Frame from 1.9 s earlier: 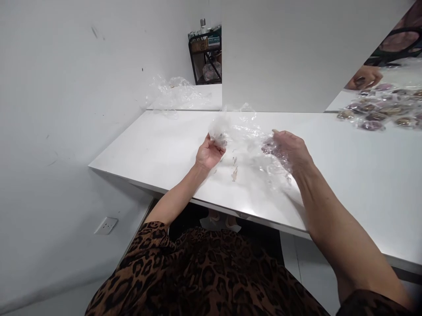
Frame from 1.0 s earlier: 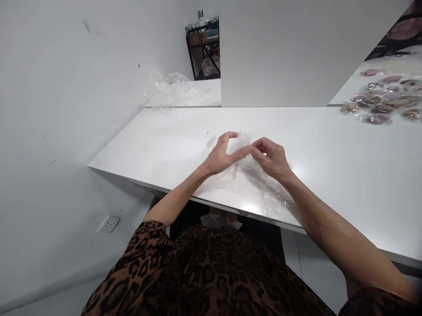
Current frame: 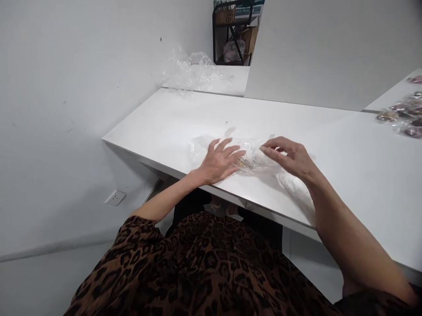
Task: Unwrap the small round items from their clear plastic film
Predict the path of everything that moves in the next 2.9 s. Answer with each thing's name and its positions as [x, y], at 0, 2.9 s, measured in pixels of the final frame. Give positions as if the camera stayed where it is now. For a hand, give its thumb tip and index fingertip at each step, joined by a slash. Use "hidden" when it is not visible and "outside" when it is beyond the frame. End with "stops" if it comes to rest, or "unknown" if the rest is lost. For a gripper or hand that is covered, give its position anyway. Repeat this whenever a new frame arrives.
clear plastic film: [251, 162] [352, 82]
small round beige item: [245, 162] [261, 143]
left hand: [235, 164]/[241, 152] [237, 94]/[233, 91]
right hand: [261, 150]/[260, 150] outside

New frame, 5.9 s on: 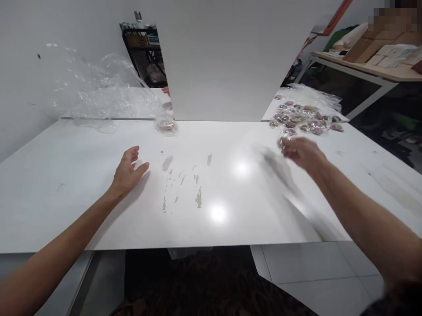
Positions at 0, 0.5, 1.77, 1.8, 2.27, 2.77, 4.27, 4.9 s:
clear plastic film: [166, 124] [166, 124] [204, 177] [202, 178] [213, 165] [218, 177] [218, 161] [208, 178]
small round beige item: [168, 127] [168, 127] hidden hidden [214, 156] [215, 167] [176, 155] [184, 157]
left hand: [149, 164]/[140, 148] [157, 156]/[150, 142] [196, 167]/[193, 164] [194, 163]/[190, 162] [198, 152]/[199, 156] [202, 171]/[200, 155] [164, 147]/[175, 143] [172, 149]/[185, 144]
right hand: [278, 135]/[288, 138] [236, 164]/[237, 159] [206, 178]/[209, 169] [206, 177]/[209, 170] [217, 157]/[220, 157] [220, 157]/[217, 162] [232, 165]/[235, 161] [212, 170]/[216, 172]

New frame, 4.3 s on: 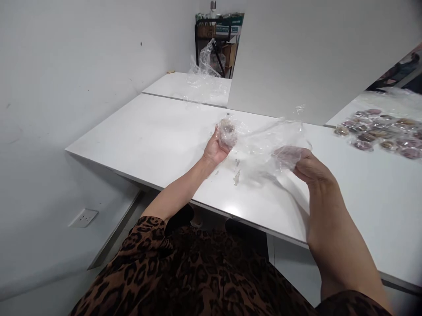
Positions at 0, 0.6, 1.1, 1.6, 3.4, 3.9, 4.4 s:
clear plastic film: [265, 149] [250, 162] [284, 163] [280, 161] hidden [181, 124] [176, 136]
small round beige item: [228, 133] [234, 137] [242, 151] [245, 156] stops
small round gray-brown item: hidden hidden hidden hidden [252, 175] [252, 175] [240, 160]
left hand: [219, 125]/[229, 124] [226, 127]/[237, 127] [236, 141]/[244, 148] [231, 147]/[232, 146] [224, 154]/[216, 130] [179, 131]/[183, 129] [172, 135]/[172, 136]
right hand: [280, 155]/[283, 153] [261, 152]/[262, 157] unknown

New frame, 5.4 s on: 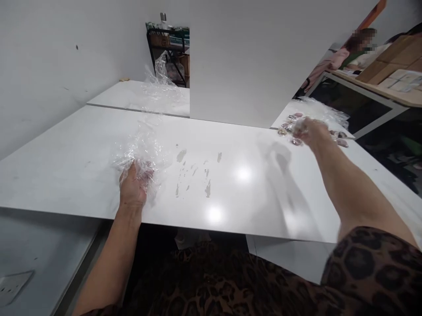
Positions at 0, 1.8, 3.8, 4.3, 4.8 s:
clear plastic film: [140, 160] [143, 98] stops
left hand: [136, 160]/[138, 162] [156, 121]/[142, 114] [167, 210]/[169, 190] [168, 208]/[170, 192] [172, 206]/[170, 193]
right hand: [302, 117]/[302, 121] [205, 177]/[201, 174] unknown

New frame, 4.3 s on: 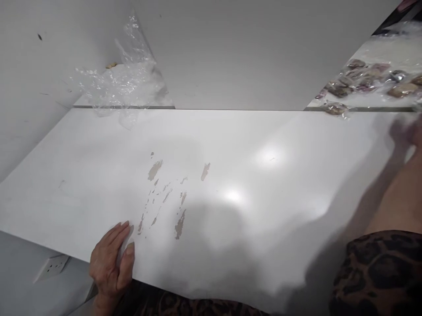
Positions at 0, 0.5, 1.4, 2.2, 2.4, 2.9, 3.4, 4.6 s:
clear plastic film: hidden [139, 128] [145, 129] [150, 234] [157, 233] [171, 210] [173, 201] [167, 253]
small round pink item: hidden [136, 128] hidden [159, 219] [165, 217] [160, 202] [139, 186] [179, 210]
left hand: [132, 244]/[130, 228] [134, 244]/[132, 228] [153, 137]/[153, 127] [173, 215]/[187, 183] [179, 211]/[185, 184] [162, 177]/[175, 174] [130, 163]/[151, 159] [172, 214]/[172, 175]

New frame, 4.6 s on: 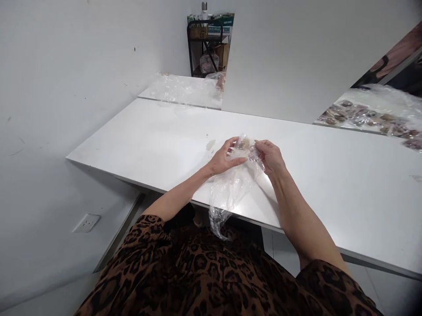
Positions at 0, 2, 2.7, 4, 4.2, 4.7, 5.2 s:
clear plastic film: [236, 178] [267, 165] [264, 157] [259, 138] [284, 87] [325, 38] [252, 139]
small round pink item: [251, 151] [242, 148] [246, 169] [238, 159] [224, 180] stops
small round beige item: [245, 142] hidden [224, 167] [223, 165] [223, 165] [223, 165] hidden
left hand: [242, 156]/[238, 138] [219, 136]/[225, 138] [226, 124]/[224, 129] [242, 100]/[241, 104] [222, 118]/[222, 117] [223, 144]/[223, 142] [256, 165]/[254, 143]
right hand: [254, 140]/[261, 146] [289, 135]/[294, 134] [317, 124]/[318, 128] [271, 104]/[272, 112] [325, 47]/[325, 52] [368, 6]/[368, 19] [254, 117]/[259, 125]

